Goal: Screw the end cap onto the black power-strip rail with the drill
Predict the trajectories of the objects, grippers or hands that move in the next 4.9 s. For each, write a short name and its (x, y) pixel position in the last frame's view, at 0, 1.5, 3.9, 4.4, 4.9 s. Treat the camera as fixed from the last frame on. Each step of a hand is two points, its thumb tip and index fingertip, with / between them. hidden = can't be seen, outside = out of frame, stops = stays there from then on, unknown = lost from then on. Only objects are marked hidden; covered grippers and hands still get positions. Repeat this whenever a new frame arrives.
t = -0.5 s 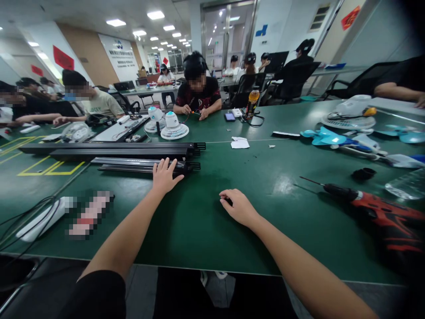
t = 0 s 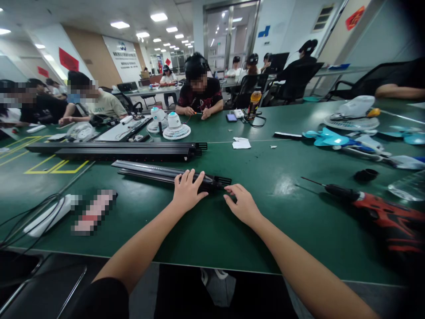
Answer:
short black power-strip rail: (169, 175) (183, 186) stops
red and black cordless drill: (381, 214) (381, 214) hidden (401, 212) (355, 220)
left hand: (206, 191)/(202, 173) (187, 185)/(182, 178) (200, 188)/(192, 181) stops

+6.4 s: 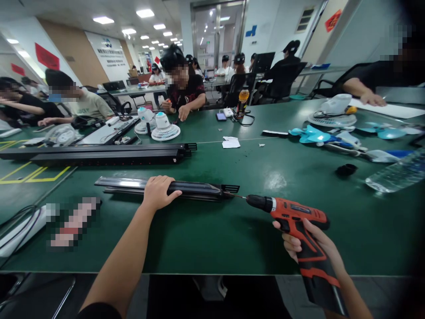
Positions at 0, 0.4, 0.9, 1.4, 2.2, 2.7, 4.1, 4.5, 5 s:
red and black cordless drill: (296, 223) (289, 222) (288, 220) (287, 221) (287, 221) (287, 222) (291, 223) (292, 221) (286, 217)
left hand: (180, 190)/(174, 183) (181, 191)/(176, 182) (220, 199)/(219, 185) (218, 198)/(218, 188) (217, 198)/(217, 188) (217, 198)/(217, 188) (217, 198)/(217, 188) (215, 199)/(216, 184) (184, 192)/(179, 181)
right hand: (300, 220)/(284, 224) (292, 220)/(278, 224) (292, 218)/(277, 222) (290, 219)/(275, 224) (289, 221)/(277, 227) (289, 220)/(277, 228) (293, 219)/(275, 225) (293, 218)/(274, 225) (287, 213)/(271, 222)

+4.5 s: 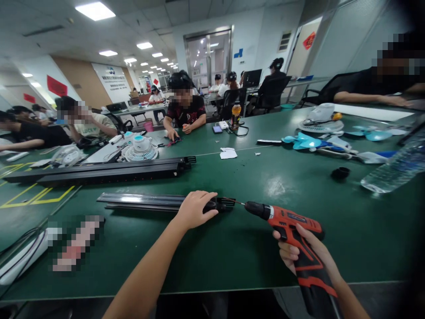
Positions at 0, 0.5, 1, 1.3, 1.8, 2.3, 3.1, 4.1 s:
left hand: (216, 210)/(216, 195) (186, 205)/(180, 194) (177, 205)/(170, 198) (179, 205)/(174, 198) (179, 206)/(172, 197) (178, 205)/(171, 197) (177, 205)/(170, 198) (171, 205)/(163, 198)

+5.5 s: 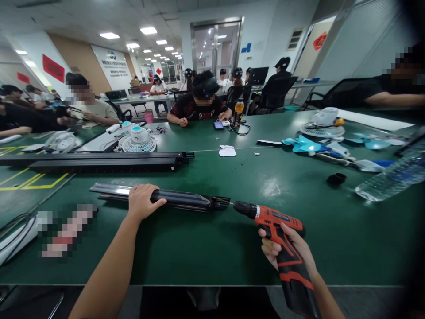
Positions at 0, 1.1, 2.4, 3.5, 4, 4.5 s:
short black power-strip rail: (159, 198) (159, 197) (158, 197) (150, 198) stops
red and black cordless drill: (277, 227) (278, 230) (278, 230) (263, 228) stops
left hand: (165, 198)/(159, 192) (165, 198)/(158, 192) (164, 198)/(157, 192) (151, 191)/(149, 191) (197, 211)/(195, 192) (197, 210)/(195, 198)
right hand: (279, 224)/(265, 228) (279, 227)/(269, 235) (280, 228)/(269, 236) (264, 226)/(250, 237) (263, 228)/(248, 238) (262, 227)/(250, 235)

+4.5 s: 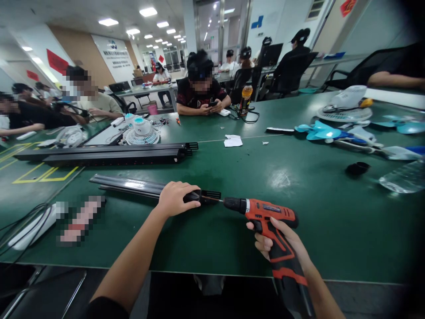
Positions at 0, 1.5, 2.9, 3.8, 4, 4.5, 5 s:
left hand: (200, 202)/(199, 190) (200, 202)/(199, 191) (200, 202)/(199, 191) (171, 193)/(164, 185) (172, 193)/(166, 186) (169, 189)/(167, 184) (169, 190)/(165, 185)

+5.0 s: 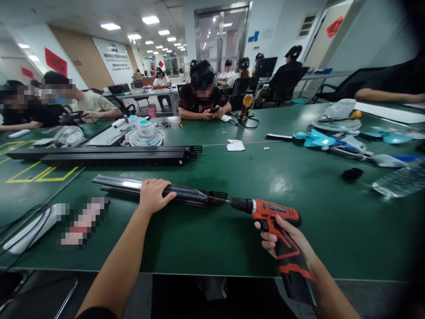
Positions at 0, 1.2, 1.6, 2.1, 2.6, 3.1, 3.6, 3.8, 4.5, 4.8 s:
right hand: (274, 217)/(261, 224) (265, 220)/(255, 220) (273, 218)/(261, 225) (278, 219)/(259, 222) (276, 218)/(257, 223) (268, 218)/(257, 225) (268, 215)/(257, 226) (269, 214)/(257, 226) (265, 215)/(255, 225) (269, 218)/(252, 225)

